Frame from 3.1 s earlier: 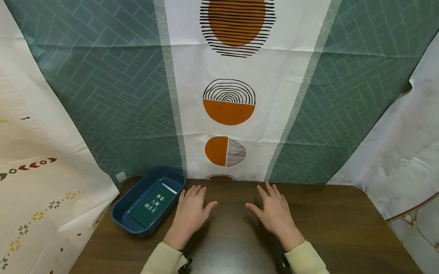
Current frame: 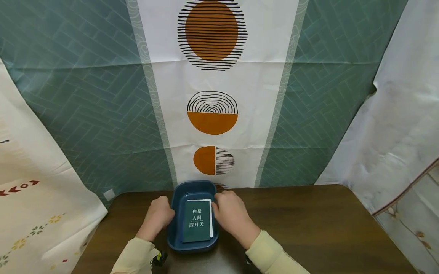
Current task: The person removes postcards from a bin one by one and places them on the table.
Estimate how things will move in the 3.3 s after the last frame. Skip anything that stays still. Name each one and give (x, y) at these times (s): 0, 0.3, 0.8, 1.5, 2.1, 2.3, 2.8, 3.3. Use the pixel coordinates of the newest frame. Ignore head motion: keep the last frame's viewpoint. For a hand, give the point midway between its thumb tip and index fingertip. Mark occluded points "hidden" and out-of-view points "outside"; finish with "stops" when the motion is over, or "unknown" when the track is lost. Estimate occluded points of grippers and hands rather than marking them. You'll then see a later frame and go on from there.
green postcard with white text: (197, 220) (197, 220) (194, 219) (193, 222) (192, 221) (193, 219) (197, 209) hidden
right hand: (211, 203) (196, 214) (192, 223) (194, 222) (197, 214) (198, 215) (204, 205) unknown

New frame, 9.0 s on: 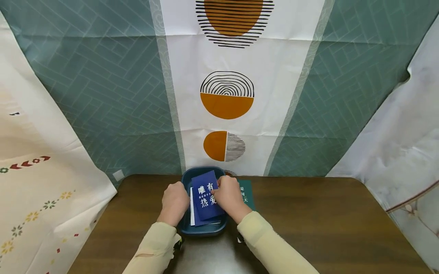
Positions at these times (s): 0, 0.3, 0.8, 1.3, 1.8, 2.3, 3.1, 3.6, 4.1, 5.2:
blue postcard reading 唯有热爱: (207, 196) (228, 179) (255, 187) (253, 197) stops
right hand: (212, 191) (235, 177) (262, 186) (260, 193) (259, 195) (259, 196) (241, 186) (208, 193) (202, 202) (200, 208)

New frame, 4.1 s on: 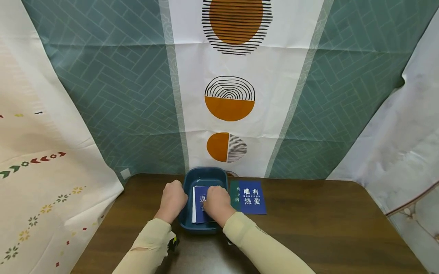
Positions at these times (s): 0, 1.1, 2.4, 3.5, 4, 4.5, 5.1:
blue postcard reading 浪漫自由: (206, 204) (206, 204) (216, 195) (263, 187) (261, 192) (259, 194) (261, 196)
right hand: (204, 200) (202, 206) (221, 191) (271, 185) (267, 190) (266, 193) (268, 195)

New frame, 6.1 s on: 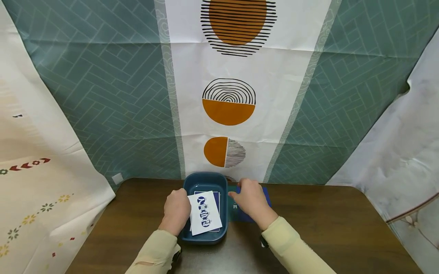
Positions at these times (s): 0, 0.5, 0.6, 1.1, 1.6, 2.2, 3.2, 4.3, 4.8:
white postcard with blue lettering: (204, 212) (204, 212) (203, 212) (202, 211) (203, 214) (202, 215) (237, 189) (279, 196) (275, 198)
right hand: (231, 191) (206, 198) (206, 200) (202, 214) (203, 218) (205, 210) (241, 187) (283, 195) (280, 198)

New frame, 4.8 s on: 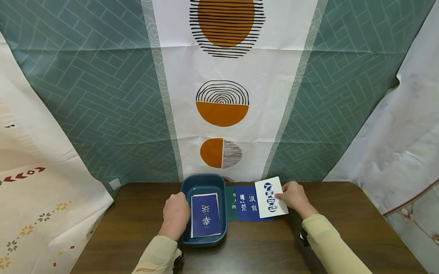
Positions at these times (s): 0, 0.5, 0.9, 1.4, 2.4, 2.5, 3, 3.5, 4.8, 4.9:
right hand: (277, 196) (275, 200) (276, 202) (277, 201) (243, 187) (236, 188) (205, 195) (199, 210) (200, 219) (202, 216)

